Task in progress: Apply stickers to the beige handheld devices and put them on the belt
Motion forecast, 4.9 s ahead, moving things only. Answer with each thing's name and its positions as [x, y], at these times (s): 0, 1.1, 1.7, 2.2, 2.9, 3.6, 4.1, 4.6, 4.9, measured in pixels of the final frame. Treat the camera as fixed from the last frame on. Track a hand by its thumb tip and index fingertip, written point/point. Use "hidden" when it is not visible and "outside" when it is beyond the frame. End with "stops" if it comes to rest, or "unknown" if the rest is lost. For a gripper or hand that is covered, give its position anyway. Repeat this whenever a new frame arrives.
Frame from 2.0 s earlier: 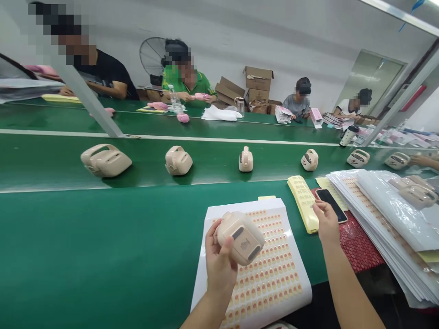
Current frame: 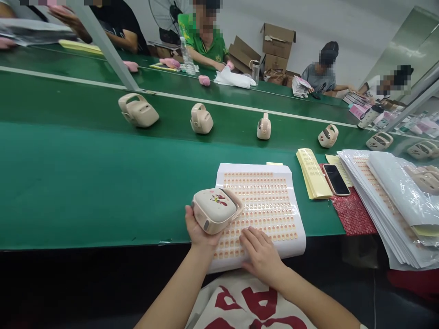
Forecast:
beige handheld device with handle: [215, 209] [234, 208] [234, 207] [235, 209] [233, 211] [230, 210] [213, 207] [242, 228] [243, 228]
left hand: [186, 205]/[202, 192] [216, 208]/[234, 193] [219, 209]/[240, 193] [223, 211]/[244, 194] [220, 210]/[237, 195] [212, 207]/[226, 197] [195, 207]/[213, 193] [231, 250]/[238, 205] [238, 250]/[244, 203]
right hand: [239, 268]/[234, 239] [249, 202]/[250, 206] [251, 203]/[249, 206] [249, 201]/[252, 193] [251, 208]/[245, 201] [251, 210]/[247, 205] [245, 242]/[238, 244] [255, 206]/[258, 211] [251, 215]/[254, 219]

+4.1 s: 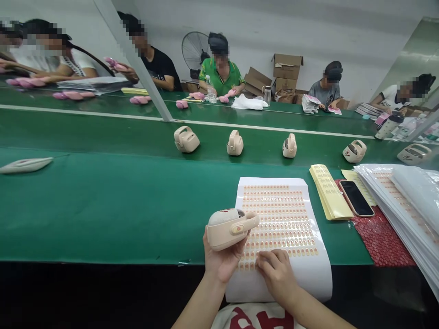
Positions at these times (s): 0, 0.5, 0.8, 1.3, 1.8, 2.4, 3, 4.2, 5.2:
beige handheld device with handle: [229, 228] [258, 255] [260, 254] [261, 253] [260, 253] [262, 254] [264, 255] [247, 231] [217, 136]
left hand: [213, 228]/[229, 215] [246, 278]/[252, 227] [253, 277]/[259, 225] [255, 276]/[259, 227] [253, 275]/[257, 226] [255, 274]/[262, 226] [259, 275]/[264, 235] [231, 221]/[249, 212] [254, 190]/[253, 194]
right hand: [260, 267]/[253, 269] [270, 232]/[273, 237] [266, 241]/[269, 245] [268, 239]/[272, 246] [269, 244]/[268, 249] [271, 239]/[273, 247] [265, 237]/[263, 220] [269, 239]/[264, 230] [227, 138]/[229, 140]

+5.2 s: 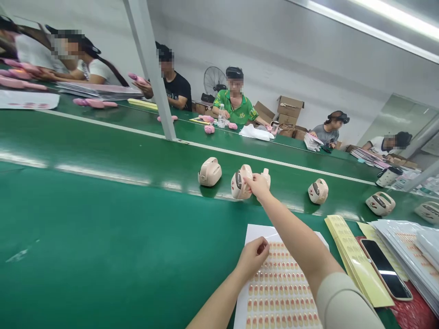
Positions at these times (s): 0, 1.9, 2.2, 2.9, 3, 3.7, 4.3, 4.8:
beige handheld device with handle: [241, 183] [306, 215] stops
beige handheld device with handle: [265, 178] hidden [265, 310] [309, 304] [307, 304] [309, 302] [294, 299] [275, 309]
right hand: [242, 177]/[245, 180] [364, 254]/[366, 261] [368, 254]/[373, 263] [326, 309]/[322, 315] [323, 309]/[320, 315] [326, 307]/[326, 317] [375, 259]/[369, 264] [364, 257]/[361, 252]

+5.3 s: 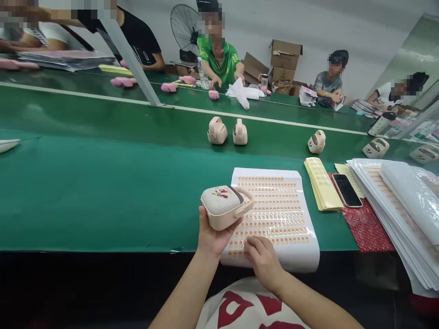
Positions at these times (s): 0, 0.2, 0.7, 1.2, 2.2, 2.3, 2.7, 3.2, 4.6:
beige handheld device with handle: [224, 207] [226, 208] [241, 214] [240, 214] [207, 207] [202, 207] [232, 221] [251, 230] [253, 229]
left hand: [204, 204]/[219, 192] [205, 207]/[224, 193] [225, 211]/[238, 196] [226, 210]/[242, 196] [188, 208]/[206, 191] [181, 208]/[201, 190] [234, 244]/[219, 201] [251, 249]/[248, 208] [251, 237]/[250, 214]
right hand: [247, 254]/[240, 249] [248, 247]/[247, 252] [254, 210]/[255, 218] [255, 212]/[255, 216] [244, 257]/[242, 240] [242, 258]/[238, 248] [262, 218]/[263, 225] [257, 222]/[264, 225] [256, 219]/[256, 198]

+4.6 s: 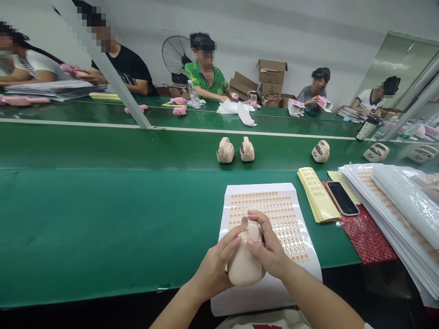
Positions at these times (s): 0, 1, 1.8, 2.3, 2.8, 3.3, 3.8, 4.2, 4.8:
beige handheld device with handle: [246, 256] [249, 259] [250, 252] [248, 236] [243, 229] [237, 225] [245, 235] stops
left hand: [245, 263]/[240, 240] [249, 266]/[243, 237] [247, 255]/[246, 237] [252, 241]/[247, 235] [251, 234]/[252, 232] [245, 230]/[248, 228] [250, 235]/[232, 234] [251, 238]/[233, 237] [249, 240]/[239, 237]
right hand: [247, 244]/[247, 219] [256, 249]/[250, 216] [261, 243]/[261, 224] [262, 240]/[258, 233] [263, 232]/[260, 228] [257, 225]/[255, 223] [254, 243]/[250, 228] [251, 234]/[251, 231] [252, 236]/[256, 234]

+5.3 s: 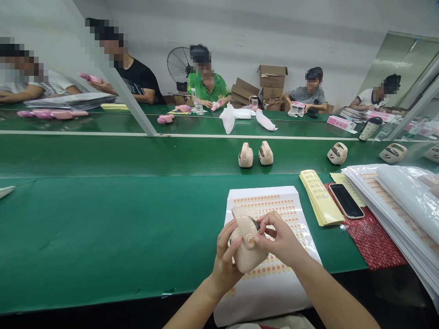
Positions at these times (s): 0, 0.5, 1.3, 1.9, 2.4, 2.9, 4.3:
beige handheld device with handle: [248, 241] [250, 244] [235, 233] [216, 172] [196, 152] [206, 154] [206, 154]
left hand: [251, 246]/[241, 240] [252, 248]/[243, 241] [209, 245]/[230, 224] [247, 202]/[249, 205] unknown
right hand: [252, 238]/[261, 236] [252, 229]/[260, 229] [251, 211]/[257, 218] [208, 165]/[210, 165] [183, 141]/[185, 144] [208, 149]/[212, 138] [330, 197]/[329, 198]

